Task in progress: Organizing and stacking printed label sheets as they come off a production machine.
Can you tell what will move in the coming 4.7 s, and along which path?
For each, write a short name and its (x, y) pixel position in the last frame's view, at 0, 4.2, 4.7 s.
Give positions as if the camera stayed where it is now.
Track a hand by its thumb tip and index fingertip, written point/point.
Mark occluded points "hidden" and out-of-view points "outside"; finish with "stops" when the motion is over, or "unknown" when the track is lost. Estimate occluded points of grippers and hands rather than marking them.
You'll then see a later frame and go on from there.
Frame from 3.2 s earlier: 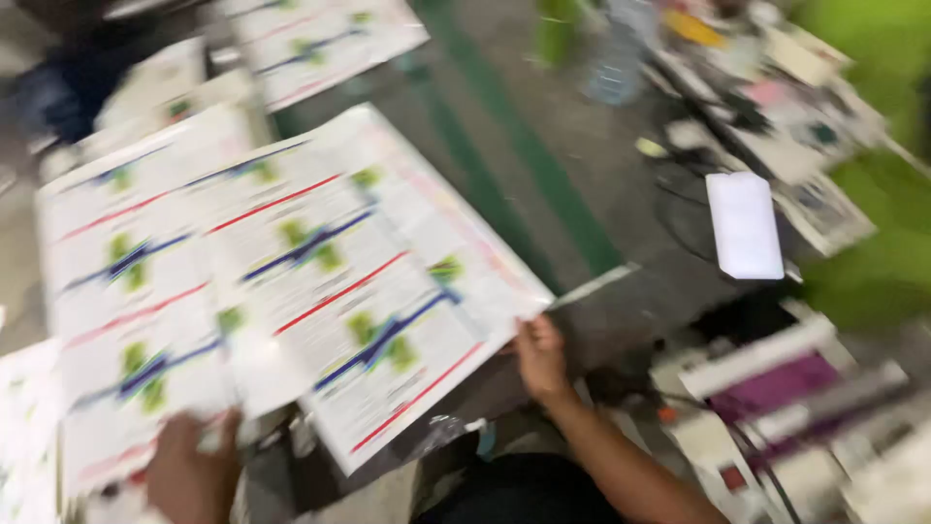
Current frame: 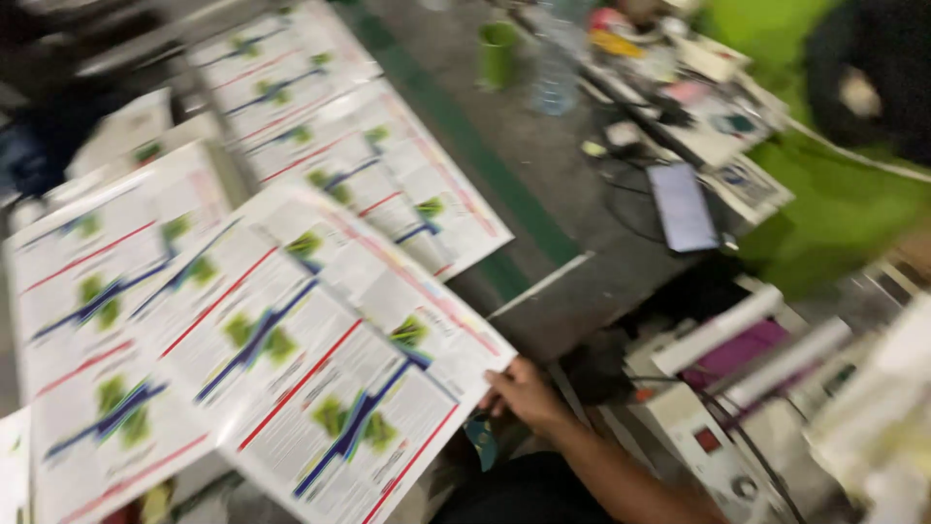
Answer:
printed label sheet: (323, 349) hidden (388, 215)

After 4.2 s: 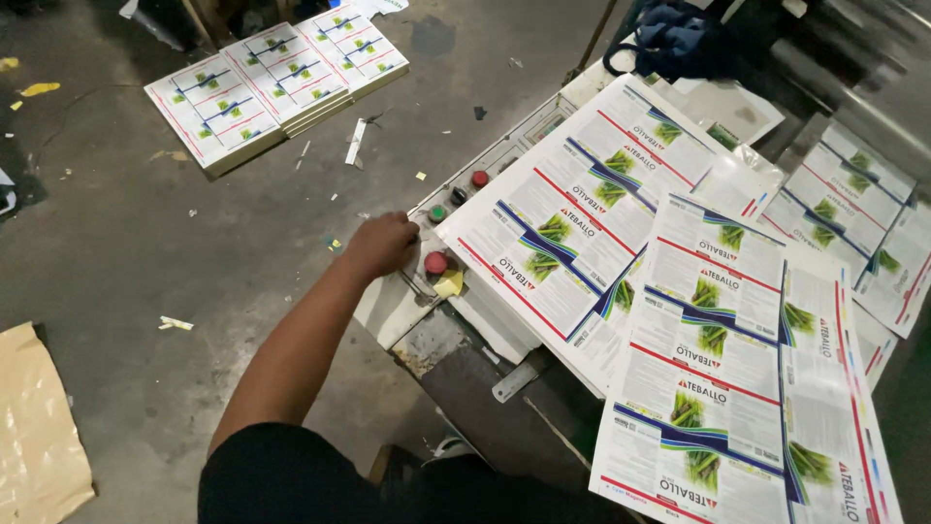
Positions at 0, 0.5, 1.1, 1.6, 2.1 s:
printed label sheet: hidden (724, 364) (720, 382) (711, 378) (721, 421)
left hand: (415, 249)/(408, 241) (425, 256)/(442, 217) (446, 246)/(469, 220) (437, 269)/(467, 237) (447, 212)/(450, 212)

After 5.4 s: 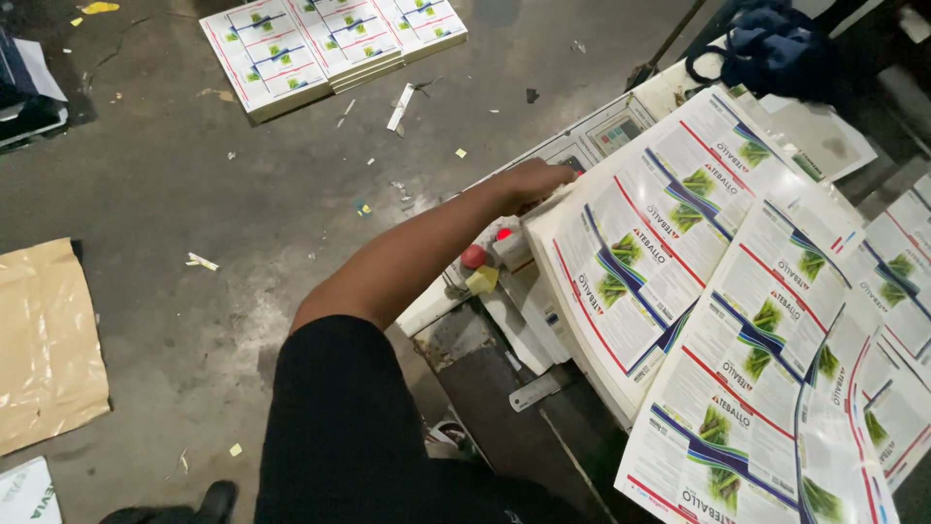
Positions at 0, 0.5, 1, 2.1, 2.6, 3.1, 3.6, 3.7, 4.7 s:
printed label sheet: hidden hidden hidden hidden hidden (756, 402) (698, 282) (699, 271) (687, 261)
left hand: (576, 177)/(560, 197) (526, 212)/(537, 206) (556, 211)/(511, 219) (548, 193)/(521, 212) (533, 224)/(523, 222) (538, 198)/(512, 217) (546, 257)/(533, 240) (539, 253)/(529, 243) (541, 230)/(514, 236)

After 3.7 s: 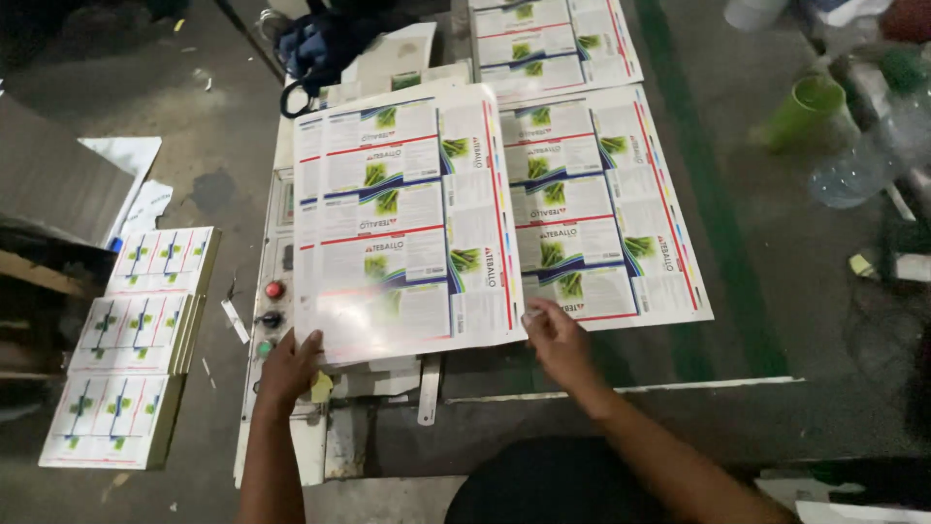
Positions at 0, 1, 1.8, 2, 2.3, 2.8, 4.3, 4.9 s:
printed label sheet: (407, 226) (409, 222) (410, 239) (408, 249) (388, 247) (471, 267) (634, 287) (640, 280)
left hand: (319, 336)/(316, 334) (312, 318)/(308, 340) (419, 378)/(409, 349) (411, 370)/(414, 353) (398, 355)/(399, 345) (506, 405)/(500, 376) (260, 391)/(244, 404) (263, 387)/(249, 398)
right hand: (521, 327)/(520, 316) (479, 327)/(511, 291) (522, 370)/(530, 325) (541, 364)/(542, 346) (523, 380)/(520, 370) (557, 352)/(548, 343) (730, 398)/(732, 389) (748, 398)/(738, 397)

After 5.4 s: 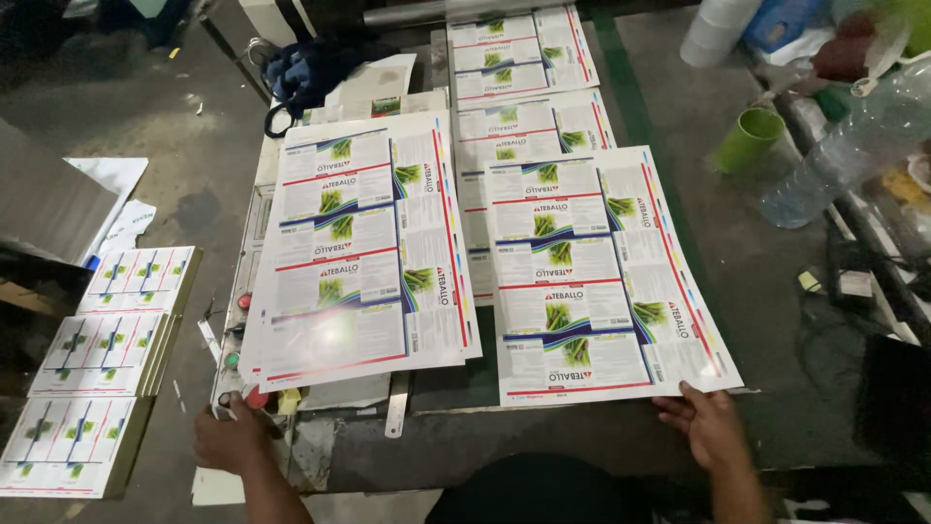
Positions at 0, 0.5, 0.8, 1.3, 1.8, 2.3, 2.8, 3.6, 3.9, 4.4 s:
printed label sheet: (599, 269) (607, 269) (619, 261) (609, 263) (600, 266) (569, 242) (558, 201) (527, 73) stops
printed label sheet: (361, 245) (361, 245) (361, 245) (361, 245) (361, 245) (372, 253) (371, 253) (468, 267) (523, 250) (577, 279)
left hand: (237, 396)/(214, 409) (238, 394)/(210, 412) (351, 292)/(341, 270) (495, 202)/(488, 191) (470, 210)/(460, 185) (431, 375)/(427, 327) (420, 354)/(421, 332) (535, 374)/(529, 340) (324, 350)/(306, 340) (252, 384)/(234, 395)

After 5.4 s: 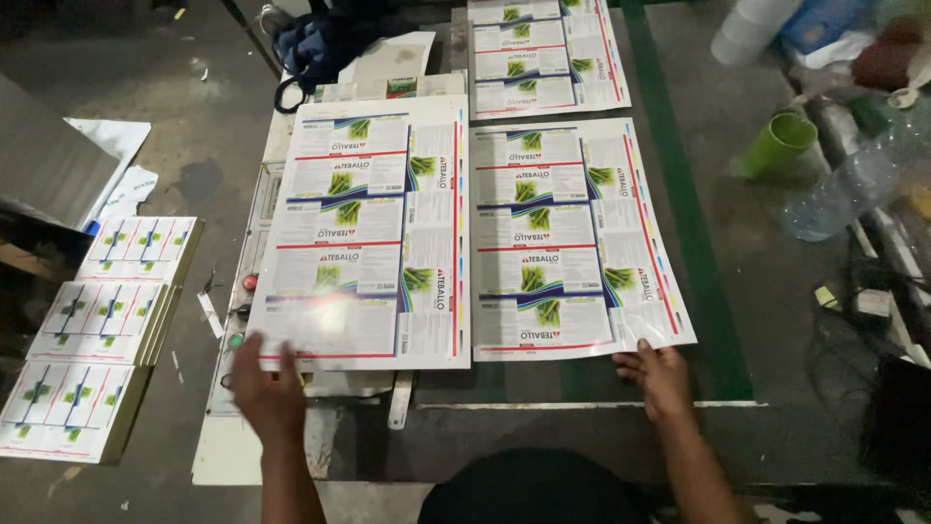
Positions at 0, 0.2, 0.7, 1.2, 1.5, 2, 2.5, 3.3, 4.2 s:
printed label sheet: (567, 236) (565, 215) (542, 73) (542, 73) (542, 73) (542, 73) (542, 73) (542, 73) hidden
printed label sheet: (367, 233) (366, 237) (357, 226) (455, 252) (538, 254) (594, 272) (568, 227) (568, 153) (568, 153)
printed label sheet: hidden hidden hidden (282, 242) (356, 231) (362, 223) (362, 237) (468, 272) (604, 280)
printed label sheet: hidden hidden hidden hidden hidden hidden hidden (309, 230) (362, 219)
left hand: (289, 355)/(261, 344) (417, 377)/(395, 327) (399, 326)/(400, 311) (523, 369)/(516, 339) (442, 349)/(429, 312) (394, 339)/(394, 319) (407, 333)/(406, 318) (508, 371)/(498, 344) (400, 331)/(397, 314)
right hand: (641, 341)/(635, 337) (637, 305)/(630, 302) (606, 341)/(600, 332) (566, 341)/(559, 333) (636, 365)/(631, 355) (688, 386)/(687, 379) (651, 330)/(649, 321) (592, 364)/(583, 357) (700, 399)/(696, 391)

